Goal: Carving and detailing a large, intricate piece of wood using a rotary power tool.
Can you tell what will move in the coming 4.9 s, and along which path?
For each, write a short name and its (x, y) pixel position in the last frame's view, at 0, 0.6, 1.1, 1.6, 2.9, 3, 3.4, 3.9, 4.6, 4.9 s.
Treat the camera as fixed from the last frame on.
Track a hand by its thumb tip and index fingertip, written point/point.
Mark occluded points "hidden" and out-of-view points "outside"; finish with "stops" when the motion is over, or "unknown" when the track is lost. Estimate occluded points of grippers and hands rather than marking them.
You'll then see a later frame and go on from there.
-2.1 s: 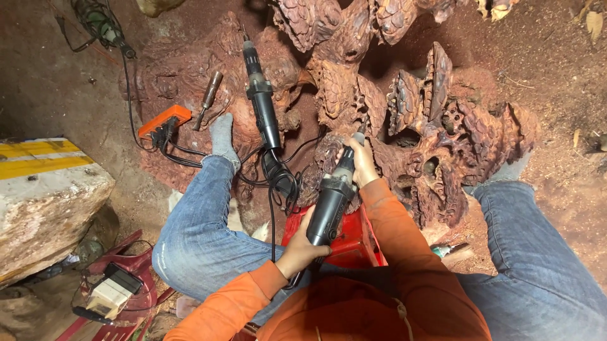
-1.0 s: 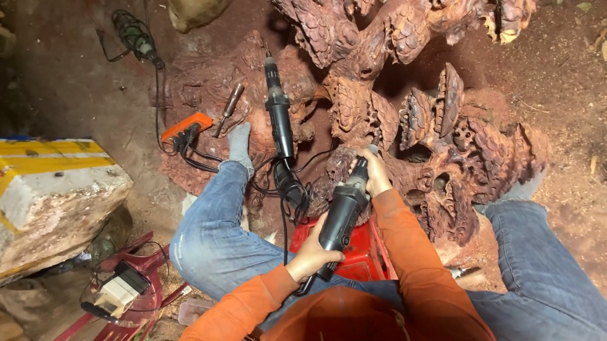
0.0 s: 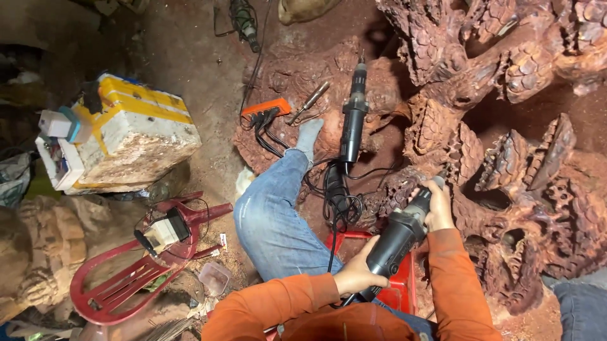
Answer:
black rotary die grinder: (399, 234) (399, 239) (395, 236) (393, 235) (398, 224) (397, 226) (396, 230) (399, 226) (384, 210) (382, 209)
left hand: (384, 286)/(382, 234) (384, 287)/(386, 238) (380, 288)/(380, 238) (378, 286)/(379, 237) (404, 275)/(392, 224) (403, 276)/(390, 224) (400, 287)/(385, 234) (401, 277)/(388, 226) (377, 254)/(379, 208) (378, 251)/(378, 206)
right hand: (426, 183)/(431, 180) (427, 186)/(433, 182) (420, 187)/(421, 185) (417, 186)/(416, 185) (424, 168)/(426, 172) (425, 169)/(426, 173) (420, 173)/(425, 174) (420, 170)/(422, 172) (418, 164)/(416, 170) (418, 163)/(416, 168)

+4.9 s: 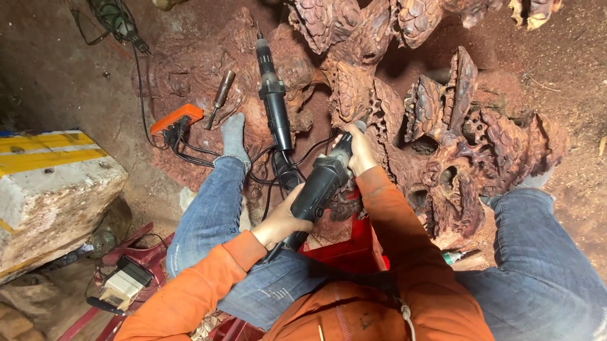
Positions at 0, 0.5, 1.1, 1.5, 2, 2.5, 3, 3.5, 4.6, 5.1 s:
black rotary die grinder: (322, 183) (323, 182) (319, 183) (319, 185) (322, 190) (333, 196) (327, 196) (334, 194) (338, 200) (303, 173)
left hand: (323, 228)/(314, 183) (330, 225)/(319, 179) (322, 230)/(315, 181) (322, 229)/(313, 181) (321, 239)/(310, 192) (339, 246)/(322, 199) (331, 246)/(319, 196) (346, 244)/(332, 198) (343, 248)/(332, 202) (297, 218)/(296, 167)
right hand: (345, 125)/(347, 131) (346, 125)/(348, 130) (345, 127)/(348, 132) (345, 127)/(347, 132) (342, 130)/(346, 134) (346, 136)/(348, 140) (348, 135)/(350, 140) (344, 137)/(348, 141) (344, 143)/(344, 144) (341, 128)/(338, 136)

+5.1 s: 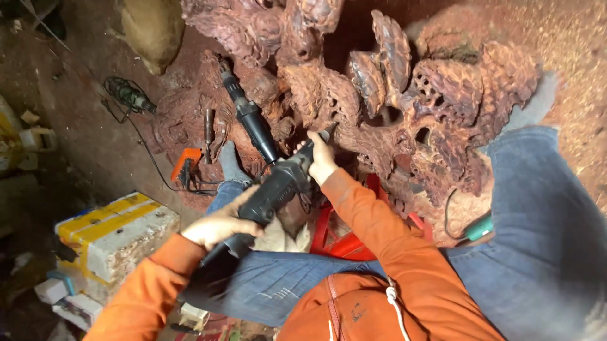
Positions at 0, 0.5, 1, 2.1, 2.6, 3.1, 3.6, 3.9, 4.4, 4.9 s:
left hand: (267, 233)/(264, 185) (259, 218)/(261, 175) (278, 232)/(270, 180) (277, 238)/(267, 184) (277, 240)/(268, 187) (279, 238)/(270, 185) (277, 219)/(274, 176) (281, 225)/(270, 181) (281, 226)/(270, 180) (287, 239)/(275, 187)

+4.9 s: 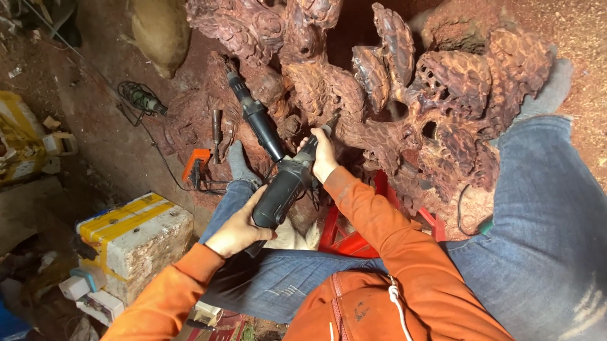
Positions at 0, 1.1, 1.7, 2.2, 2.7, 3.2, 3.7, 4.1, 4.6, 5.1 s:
black rotary die grinder: (285, 188) (309, 209) (354, 204) (371, 199) (383, 195) (382, 193) (383, 193) (382, 199) stops
left hand: (289, 239)/(277, 187) (306, 268)/(290, 216) (362, 253)/(341, 214) (378, 246)/(358, 209) (387, 246)/(370, 206) (389, 240)/(369, 201) (385, 242)/(369, 200) (381, 249)/(367, 207) stops
right hand: (311, 129)/(315, 136) (319, 143)/(323, 141) (350, 141)/(359, 140) (364, 133)/(371, 132) (374, 128)/(386, 126) (371, 126)/(383, 122) (374, 128)/(385, 125) (381, 131)/(391, 126) (385, 131)/(392, 126) (379, 133)/(387, 128)

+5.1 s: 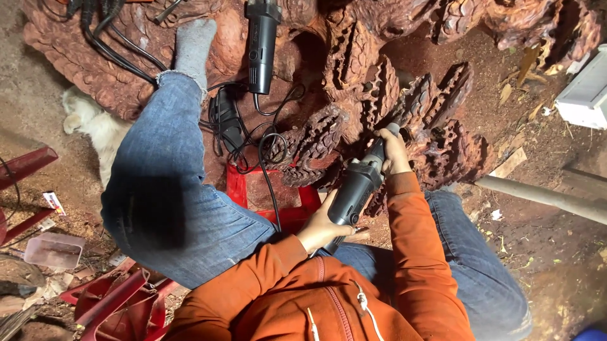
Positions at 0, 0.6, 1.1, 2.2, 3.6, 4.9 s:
black rotary die grinder: (357, 188) (348, 183) (348, 181) (368, 182) (361, 182) (341, 172)
left hand: (361, 231)/(347, 189) (356, 233)/(340, 184) (359, 227)/(345, 179) (386, 230)/(363, 185) (376, 231)/(357, 184) (351, 225)/(342, 171)
right hand: (380, 135)/(385, 135) (374, 124)/(382, 124) (379, 125)/(382, 129) (380, 120)/(379, 125) (378, 124)/(376, 128) (370, 121)/(368, 126)

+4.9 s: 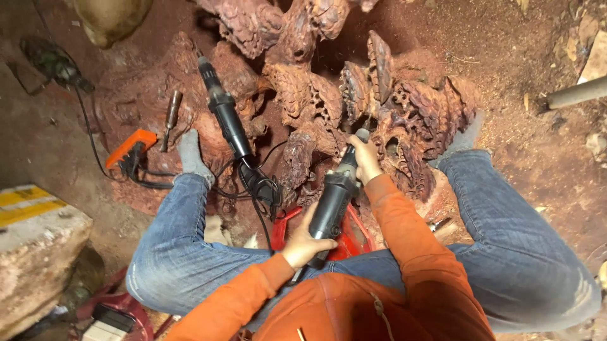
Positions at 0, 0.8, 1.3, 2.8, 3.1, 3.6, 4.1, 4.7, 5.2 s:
black rotary die grinder: (336, 197) (315, 144) (318, 137) (317, 137) (314, 136) (312, 136) (315, 133) (313, 141) (336, 194)
left hand: (348, 245)/(326, 198) (299, 190)/(296, 134) (309, 174)/(312, 117) (305, 170)/(311, 115) (298, 173)/(304, 116) (298, 177)/(303, 119) (298, 173)/(307, 114) (298, 190)/(298, 133) (339, 241)/(323, 194)
right hand: (347, 137)/(353, 141) (347, 108)/(343, 114) (350, 104)/(347, 110) (347, 104)/(343, 110) (349, 104)/(344, 110) (349, 104)/(344, 110) (354, 102)/(347, 106) (349, 104)/(344, 109) (358, 137)/(361, 140)

